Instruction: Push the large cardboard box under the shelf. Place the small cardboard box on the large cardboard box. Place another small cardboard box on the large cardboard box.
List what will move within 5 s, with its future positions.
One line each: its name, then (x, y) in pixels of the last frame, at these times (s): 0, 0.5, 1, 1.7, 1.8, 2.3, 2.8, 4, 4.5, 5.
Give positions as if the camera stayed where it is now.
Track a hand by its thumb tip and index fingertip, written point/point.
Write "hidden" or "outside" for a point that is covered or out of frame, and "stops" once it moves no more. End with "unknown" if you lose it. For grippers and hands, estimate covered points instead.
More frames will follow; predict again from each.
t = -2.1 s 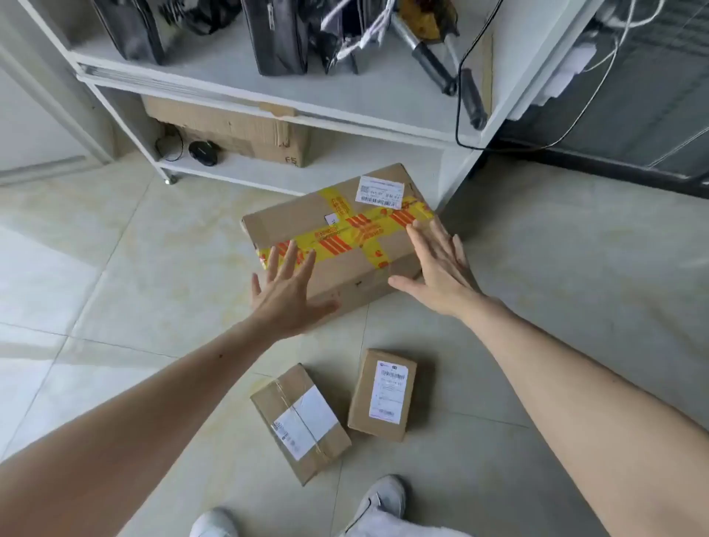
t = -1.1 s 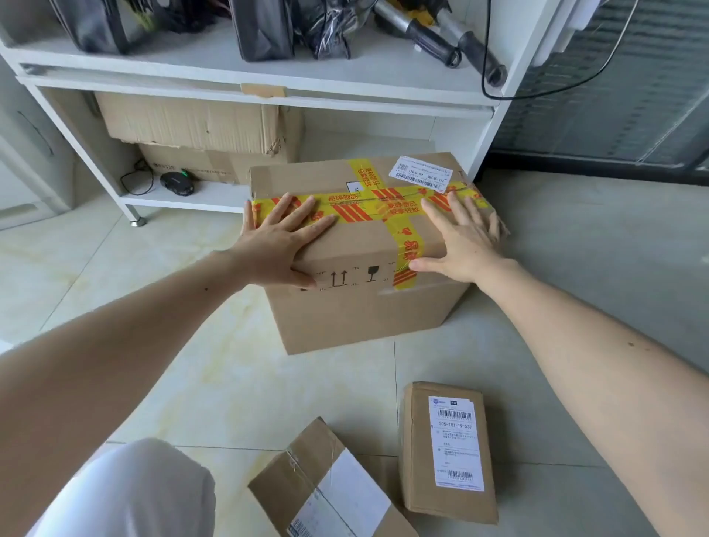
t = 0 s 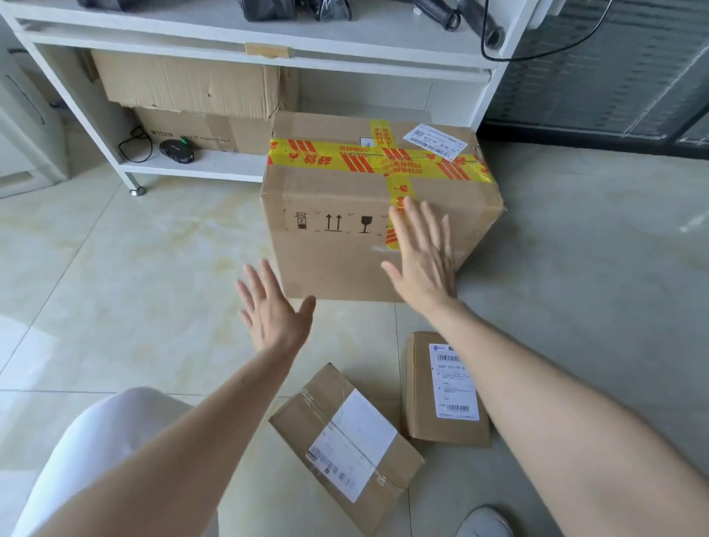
small cardboard box with clear tape and white label: (347, 446) (345, 446) (305, 338) (307, 93) (319, 84) (324, 119) stops
small cardboard box with blue print and shipping label: (448, 387) (448, 387) (448, 387) (448, 387) (448, 387) (448, 387) (448, 387) (476, 353) (558, 268) (510, 107)
left hand: (310, 296)/(258, 259) (330, 403)/(296, 432) (291, 319)/(214, 338) (267, 69)/outside (296, 73)/(278, 3) (317, 91)/(316, 88) (454, 92)/(448, 35) (472, 372)/(447, 310) (567, 313)/(526, 220) (529, 137)/(472, 59)
right hand: (383, 265)/(396, 209) (333, 402)/(354, 391) (304, 317)/(326, 281) (346, 53)/(369, 61) (362, 49)/(378, 55) (355, 94)/(369, 76) (461, 97)/(486, 86) (479, 342)/(497, 345) (587, 258)/(598, 257) (539, 65)/(534, 91)

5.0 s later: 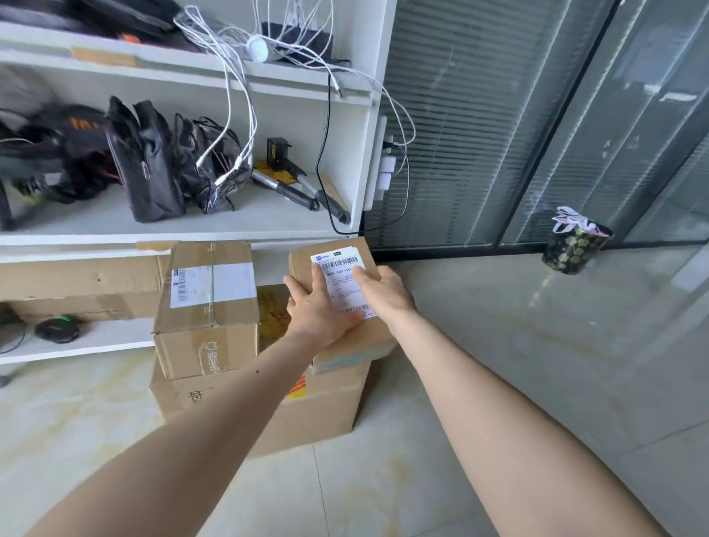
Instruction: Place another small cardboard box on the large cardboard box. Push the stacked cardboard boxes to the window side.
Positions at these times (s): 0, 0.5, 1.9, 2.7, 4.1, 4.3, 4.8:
large cardboard box with yellow tape: (286, 393) (286, 393) (286, 393) (286, 393) (455, 283) (453, 261) (438, 233)
small cardboard box with clear tape and white label: (209, 304) (209, 304) (209, 304) (209, 304) (438, 234) (432, 219) (415, 198)
small cardboard box with blue print and shipping label: (341, 297) (306, 287) (309, 291) (309, 291) (489, 237) (476, 221) (453, 197)
left hand: (363, 309)/(314, 260) (322, 284)/(302, 263) (192, 402)/(161, 332) (232, 381)/(226, 322) (401, 277)/(404, 246) (400, 256)/(404, 230) (394, 233)/(393, 206)
right hand: (355, 266)/(362, 273) (323, 273)/(327, 264) (331, 373)/(351, 313) (363, 368)/(383, 318) (492, 302)/(506, 272) (484, 279)/(495, 250) (459, 244)/(469, 218)

